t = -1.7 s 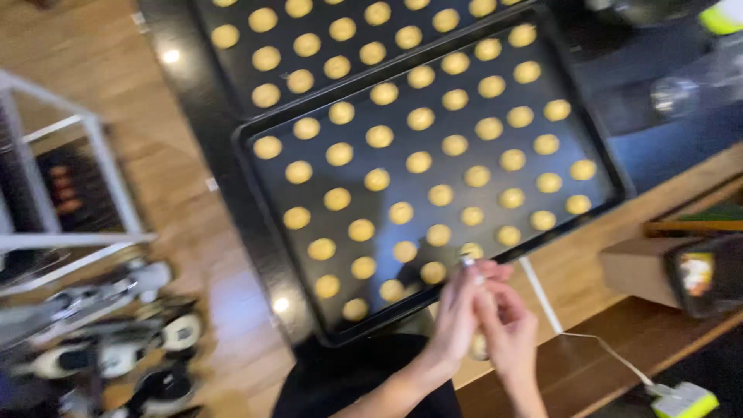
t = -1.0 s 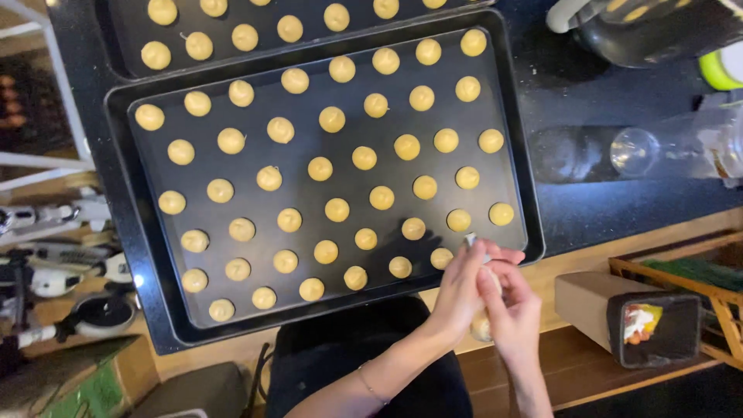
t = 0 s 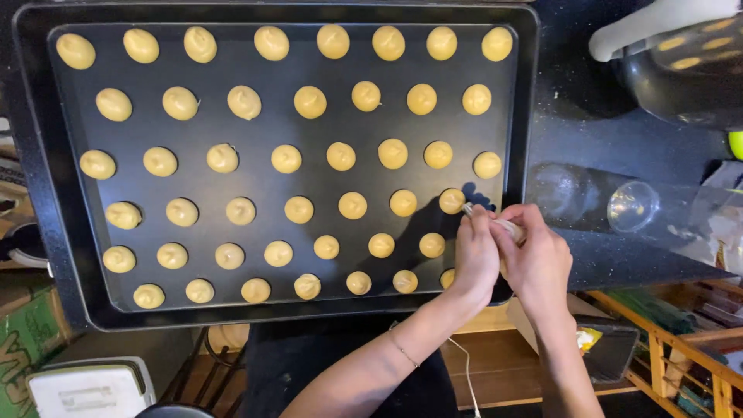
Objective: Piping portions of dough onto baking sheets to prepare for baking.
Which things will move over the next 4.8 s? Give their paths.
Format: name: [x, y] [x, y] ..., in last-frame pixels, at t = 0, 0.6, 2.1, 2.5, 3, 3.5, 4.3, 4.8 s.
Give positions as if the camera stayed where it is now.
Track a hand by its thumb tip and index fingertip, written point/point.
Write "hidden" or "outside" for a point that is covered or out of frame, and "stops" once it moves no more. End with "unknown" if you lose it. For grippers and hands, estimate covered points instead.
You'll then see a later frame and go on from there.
clear piping bag with metal nozzle: [506, 231] [489, 222] [499, 220] [467, 283] [298, 373] [106, 411] [85, 104] [93, 109]
left hand: [474, 208]/[493, 219] [464, 206]/[489, 215] [441, 290]/[457, 290] [440, 257]/[469, 256] [252, 324]/[293, 328] [49, 343]/[85, 356] [79, 89]/[118, 94] [72, 100]/[121, 95]
right hand: [492, 223]/[508, 216] [478, 212]/[493, 210] [485, 218]/[498, 208] [448, 269]/[459, 263] [305, 330]/[310, 325] [134, 361]/[140, 350] [72, 94]/[71, 83] [79, 100]/[74, 91]

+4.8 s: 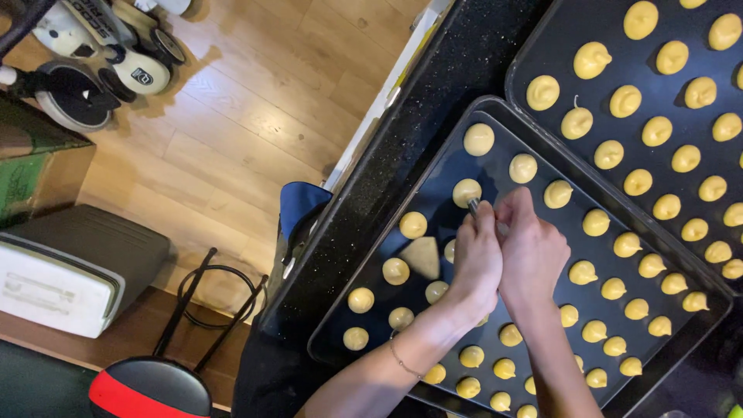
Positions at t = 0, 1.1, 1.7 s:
clear piping bag with metal nozzle: [495, 223] [514, 204] outside
left hand: [484, 205]/[503, 212] [417, 312]/[437, 306] [289, 270]/[315, 262]
right hand: [495, 214]/[507, 212] [520, 201]/[522, 190] outside

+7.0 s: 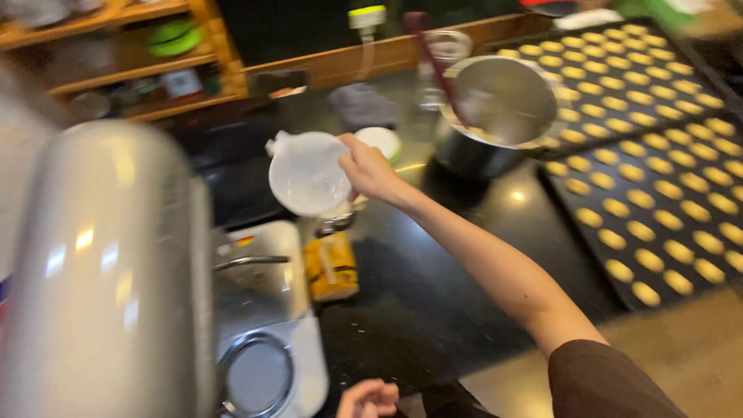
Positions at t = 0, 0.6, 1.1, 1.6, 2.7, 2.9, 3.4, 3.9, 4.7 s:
clear piping bag with metal nozzle: hidden [493, 109] [493, 109] [493, 109] [493, 109] [493, 109] [493, 109] [493, 109] [570, 80]
translucent white plastic measuring cup: [310, 173] [731, 330] [714, 216] [568, 221] [555, 206] [557, 207] [567, 208] [535, 214] [485, 236]
right hand: [345, 159]/[337, 143] outside/[696, 273] outside [609, 146]/[589, 145] [588, 158]/[580, 150] [618, 142]/[607, 133] [605, 151]/[595, 142] [625, 89]/[613, 82] [611, 70]/[613, 52]

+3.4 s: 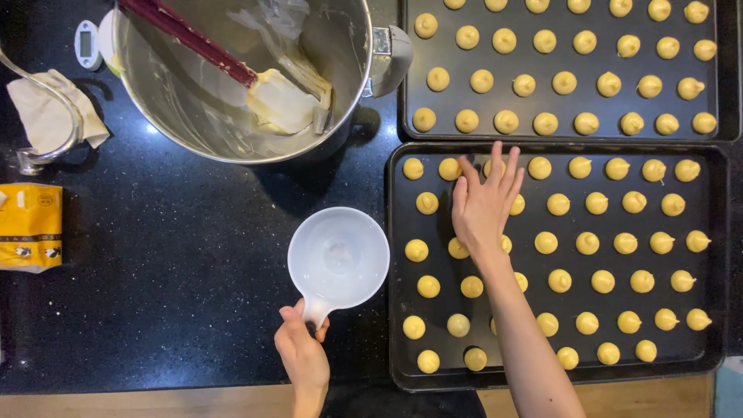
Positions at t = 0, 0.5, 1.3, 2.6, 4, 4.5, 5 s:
clear piping bag with metal nozzle: [295, 58] [295, 58] [304, 68] outside outside outside outside
translucent white plastic measuring cup: [338, 259] [321, 238] [233, 248] stops
left hand: [284, 304]/[330, 308] [267, 272]/[302, 288] [224, 278]/[284, 254] outside outside unknown
right hand: [459, 180]/[461, 158] [401, 133]/[391, 107] [371, 82]/[376, 38] outside outside outside outside

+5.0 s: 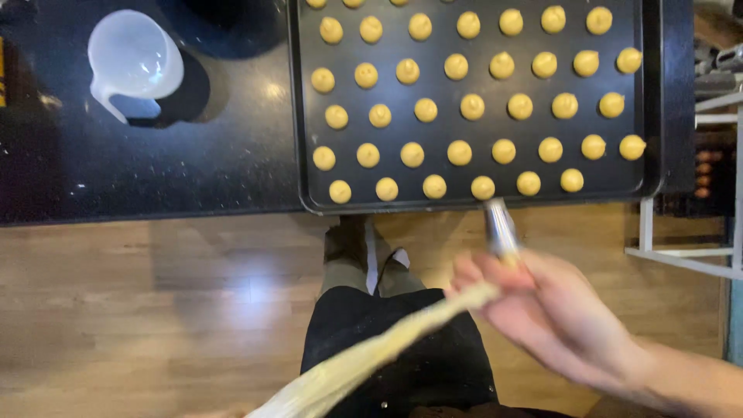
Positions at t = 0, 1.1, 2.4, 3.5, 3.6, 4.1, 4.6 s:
clear piping bag with metal nozzle: [435, 316] [348, 20] [346, 4] [361, 24] [360, 24] [362, 11] [369, 25]
left hand: outside outside outside outside outside outside [331, 8]/outside
right hand: [496, 264]/[531, 295] outside outside outside outside outside outside

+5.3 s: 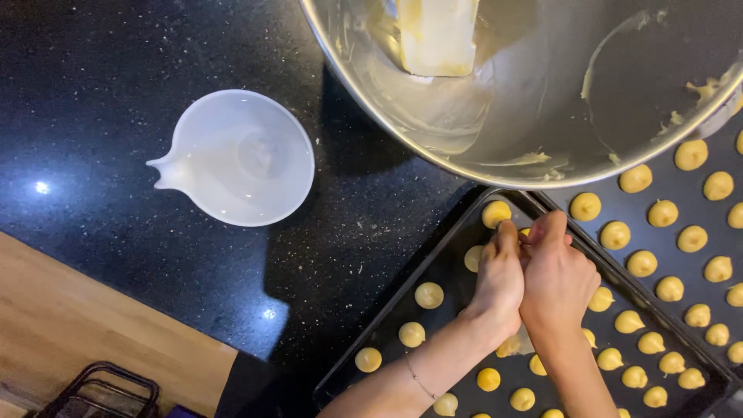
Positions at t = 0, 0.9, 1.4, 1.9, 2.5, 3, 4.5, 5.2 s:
clear piping bag with metal nozzle: [522, 255] [547, 234] [552, 238] outside [625, 52] stops
translucent white plastic measuring cup: [243, 158] [243, 158] [243, 158] [243, 158] [273, 189] [349, 268] [307, 233] [308, 225]
left hand: [504, 223]/[530, 235] [470, 292]/[504, 292] [453, 306]/[474, 302] [105, 239]/[89, 198] [171, 206]/[177, 175] [232, 285]/[254, 250] [146, 254]/[205, 214] [130, 247]/[205, 203]
right hand: [525, 234]/[542, 234] [527, 220]/[546, 203] [547, 220]/[562, 204] unknown

